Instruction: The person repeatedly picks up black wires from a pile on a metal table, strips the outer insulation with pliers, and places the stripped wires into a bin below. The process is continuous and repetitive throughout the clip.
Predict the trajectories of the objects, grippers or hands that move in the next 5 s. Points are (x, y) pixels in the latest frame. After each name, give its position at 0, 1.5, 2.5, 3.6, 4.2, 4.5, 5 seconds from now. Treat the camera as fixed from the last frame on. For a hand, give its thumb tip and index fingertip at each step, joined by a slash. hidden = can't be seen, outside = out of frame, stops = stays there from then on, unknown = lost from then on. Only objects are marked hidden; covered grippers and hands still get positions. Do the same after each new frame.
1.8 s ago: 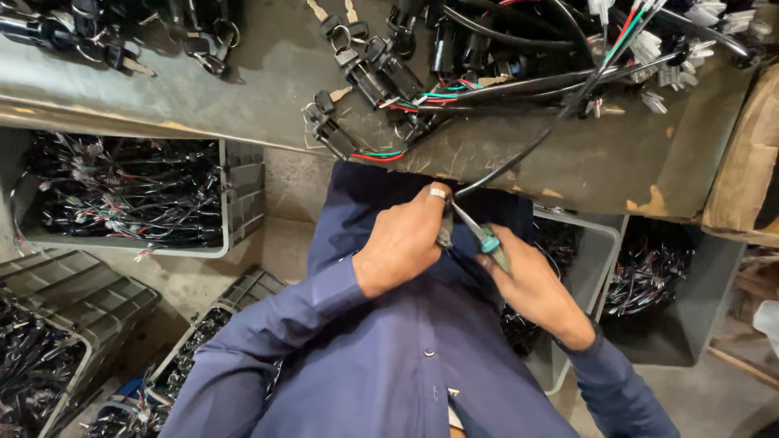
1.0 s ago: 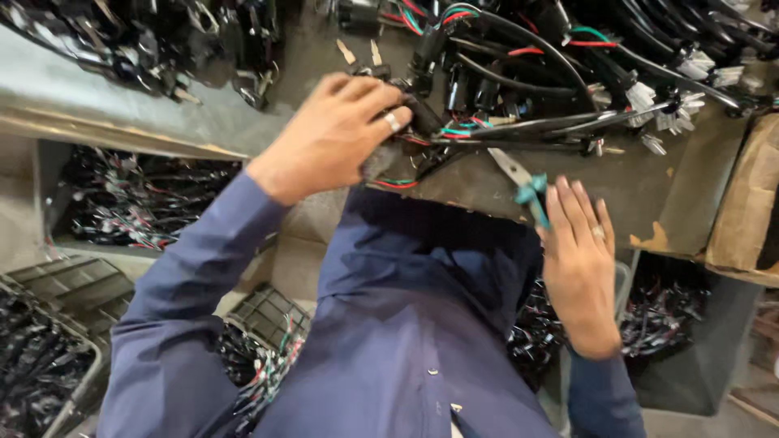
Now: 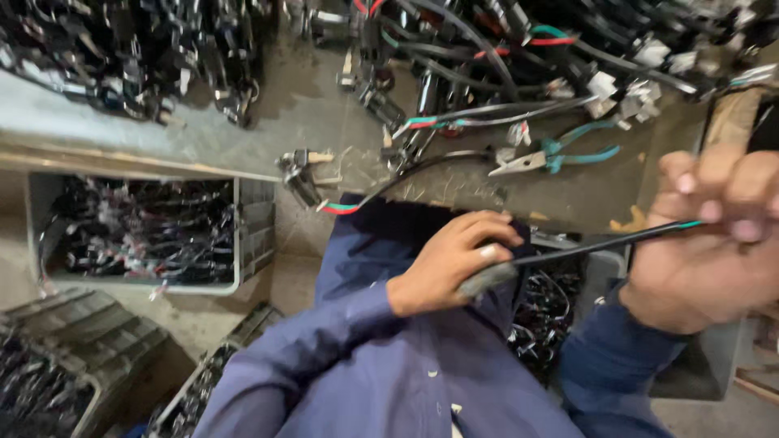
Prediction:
teal-handled pliers: (548, 157) (548, 157) (548, 157) (515, 235) (494, 247) (490, 248) (481, 252)
black key switch with cable: (536, 259) (494, 209) (494, 200) (491, 212) (472, 207) (469, 201) (465, 204)
left hand: (501, 284)/(514, 261) (480, 227)/(485, 201) (473, 217)/(483, 208) (473, 250)/(487, 219) (464, 242)/(458, 225) (437, 250)/(442, 213) (439, 247)/(442, 213)
right hand: (769, 215)/(721, 216) (495, 254)/(503, 222) (554, 193)/(573, 159) (527, 263)/(518, 225) (511, 269)/(499, 235) (497, 264)/(497, 245) (483, 269)/(481, 250)

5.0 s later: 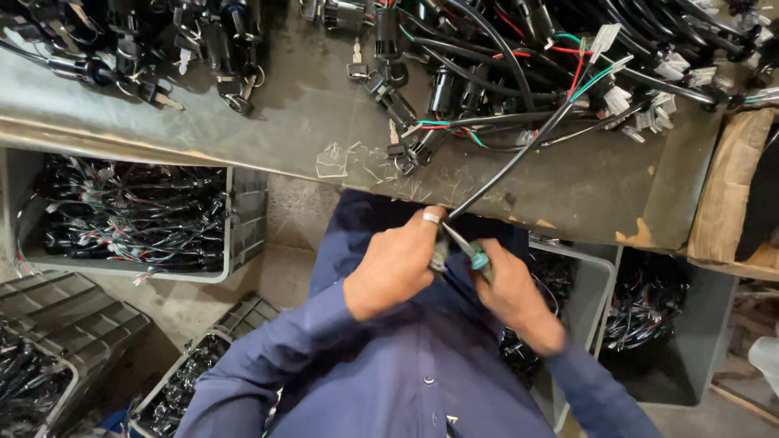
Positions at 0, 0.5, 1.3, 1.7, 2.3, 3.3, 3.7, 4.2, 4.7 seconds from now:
teal-handled pliers: (476, 255) (531, 240) (563, 157) stops
black key switch with cable: (463, 207) (244, 149) hidden hidden hidden hidden hidden hidden hidden
black key switch with cable: (397, 106) (397, 106) (506, 216) (492, 218) (550, 286) (513, 224) (506, 247) (481, 211) (495, 257)
left hand: (435, 249)/(439, 215) (276, 174)/(264, 103) (467, 243)/(471, 224) (459, 237)/(469, 251) (488, 302)/(510, 275) (479, 245)/(497, 209) (485, 266)/(504, 231) (462, 220)/(469, 203) (491, 266)/(497, 249)
right hand: (476, 271)/(475, 253) (516, 227)/(526, 214) (628, 155)/(541, 126) (772, 152)/(734, 163) (753, 289)/(672, 282) (526, 243)/(533, 233) (491, 240)/(502, 238) (482, 257)/(474, 225) (490, 269)/(482, 252)

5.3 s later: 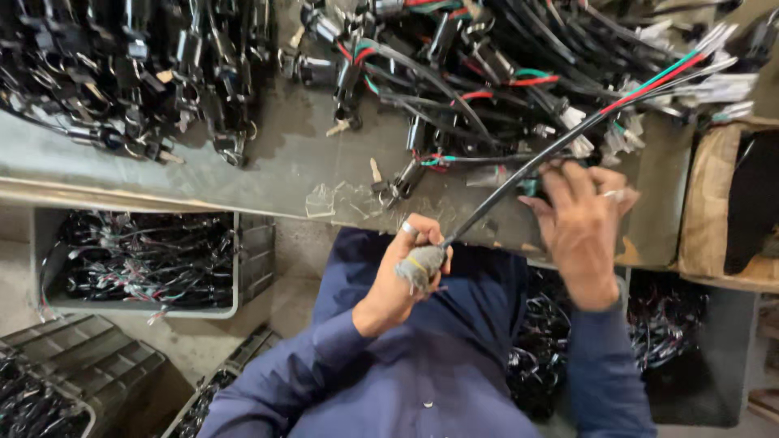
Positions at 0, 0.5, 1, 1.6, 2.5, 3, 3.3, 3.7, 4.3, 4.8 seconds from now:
teal-handled pliers: (528, 181) (487, 296) (496, 280) (485, 277) (465, 290) (471, 304) (481, 296) (476, 234) (509, 187) (509, 187)
black key switch with cable: (458, 234) (460, 245) (474, 265) (452, 246) (444, 247) (470, 290) (389, 253) (281, 112) stops
black key switch with cable: (408, 178) (408, 178) (408, 178) (408, 178) (408, 178) (408, 178) (408, 178) (390, 193) (466, 260) (467, 255)
left hand: (443, 251)/(436, 240) (445, 245)/(462, 233) (459, 274)/(468, 247) (456, 275)/(452, 262) (420, 279)/(425, 241) (456, 323)/(485, 289) (395, 267)/(388, 223) (391, 203)/(402, 150) (448, 279)/(458, 256) (449, 280)/(453, 251)
right hand: (515, 205)/(541, 178) (472, 328)/(473, 287) (500, 291)/(493, 256) (507, 304)/(490, 265) (464, 310)/(466, 284) (448, 303)/(452, 281) (478, 301)/(483, 282) (503, 245)/(504, 210) (721, 175)/(692, 170) (764, 299)/(730, 302)

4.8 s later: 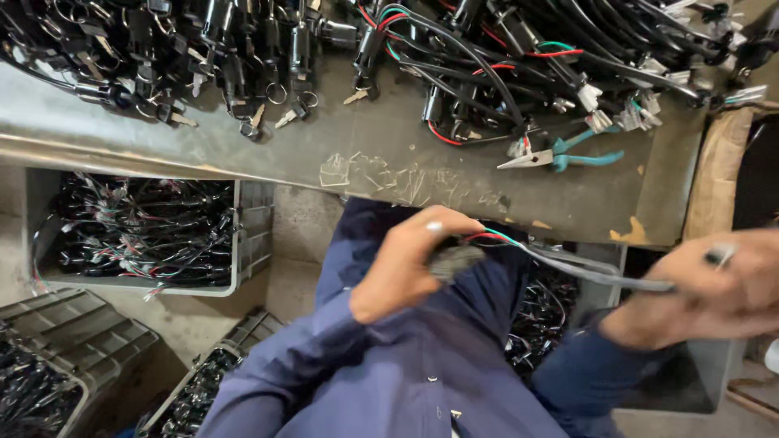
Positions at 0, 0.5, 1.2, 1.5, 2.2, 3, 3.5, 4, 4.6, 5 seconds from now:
teal-handled pliers: (556, 155) (556, 155) (556, 155) (556, 155) (556, 155) (556, 155) (556, 155) (556, 155) (556, 155) (603, 264)
black key switch with cable: (487, 237) (466, 232) (526, 279) (500, 259) (480, 239) (501, 261) (491, 229) (474, 218) (486, 224) (486, 210)
left hand: (465, 262)/(471, 233) (449, 249)/(448, 218) (499, 298)/(511, 268) (484, 275)/(490, 261) (466, 254)/(472, 229) (482, 266)/(500, 244) (488, 255)/(484, 222) (473, 231)/(481, 207) (474, 229)/(478, 219) (468, 214)/(477, 213)
right hand: outside/(755, 293) (750, 281)/(738, 308) (677, 246)/(609, 258) (776, 138)/(701, 156) (507, 255)/(517, 243) (501, 273)/(529, 236) (492, 256)/(511, 226) (463, 265)/(466, 232) (541, 203)/(554, 188) (539, 275)/(547, 277)

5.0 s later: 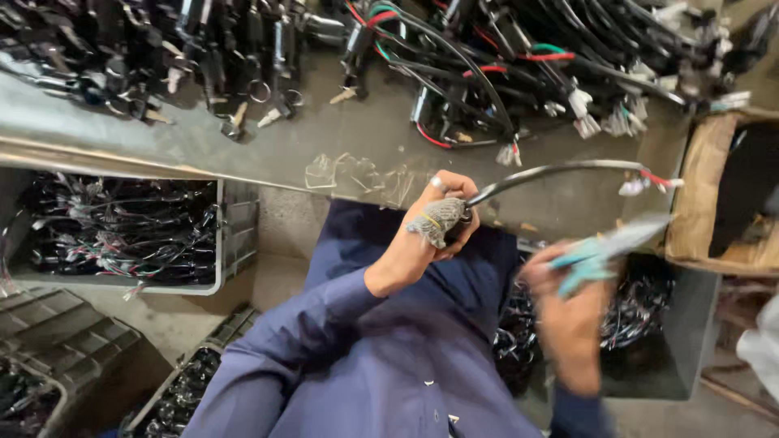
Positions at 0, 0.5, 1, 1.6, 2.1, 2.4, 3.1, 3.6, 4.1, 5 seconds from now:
teal-handled pliers: (593, 255) (507, 256) (483, 249) (472, 261) (468, 267) (460, 271) (463, 270) (514, 225) (551, 146) (551, 146)
black key switch with cable: (475, 201) (480, 261) (456, 223) (447, 229) (443, 231) (438, 229) (462, 255) (266, 114) hidden hidden
black key switch with cable: (357, 45) (357, 45) (357, 45) (357, 45) (357, 45) (357, 45) (357, 45) (357, 45) (367, 29) (541, 274)
left hand: (457, 205)/(466, 204) (478, 266)/(488, 228) (453, 253)/(454, 223) (441, 260)/(434, 244) (427, 268)/(426, 241) (419, 249)/(418, 232) (449, 287)/(468, 259) (309, 181)/(283, 100) (372, 42)/(367, 21) (496, 291)/(507, 263)
right hand: (527, 266)/(534, 268) (496, 252)/(499, 235) (498, 272)/(483, 238) (481, 277)/(471, 255) (469, 279)/(467, 261) (462, 277)/(467, 266) (438, 279)/(439, 253) (499, 225)/(510, 206) (531, 195)/(540, 170) (683, 229)/(627, 254)

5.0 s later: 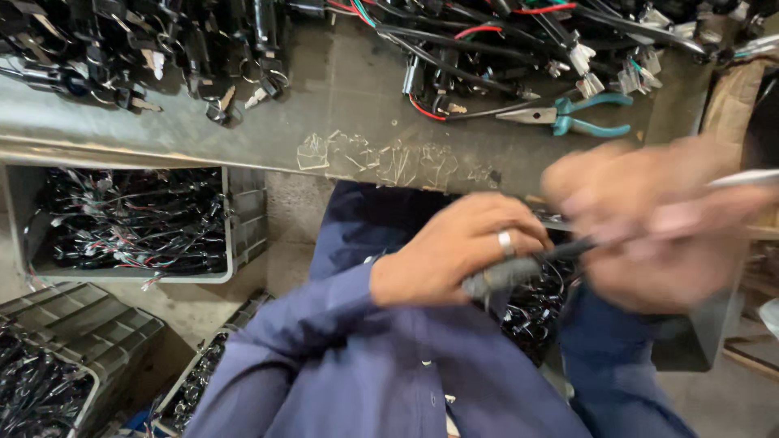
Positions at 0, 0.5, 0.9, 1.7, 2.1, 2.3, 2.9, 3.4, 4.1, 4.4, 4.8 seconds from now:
teal-handled pliers: (560, 117) (560, 117) (560, 117) (560, 117) (560, 117) (560, 117) (560, 117) (496, 251) (504, 228) (486, 227) (485, 232)
black key switch with cable: (548, 255) (487, 209) (490, 216) (487, 205) (468, 189) (480, 196) (484, 190) (476, 199) (460, 195) (457, 200) (455, 203)
left hand: (502, 273)/(514, 243) (477, 227)/(482, 217) (466, 232)/(480, 188) (473, 226)/(475, 189) (458, 208)/(460, 169) (482, 225)/(481, 184) (473, 208)/(467, 183) (467, 206)/(469, 188) (456, 233)/(465, 199) (455, 227)/(448, 209) (450, 231)/(443, 208)
right hand: (714, 206)/(646, 234) (592, 184)/(567, 207) (528, 231)/(507, 209) (520, 209)/(512, 191) (455, 240)/(460, 200) (484, 233)/(485, 212) (538, 140)/(584, 103) (472, 280)/(483, 244) (508, 254)/(505, 208) (510, 243)/(496, 213) (498, 252)/(487, 222)

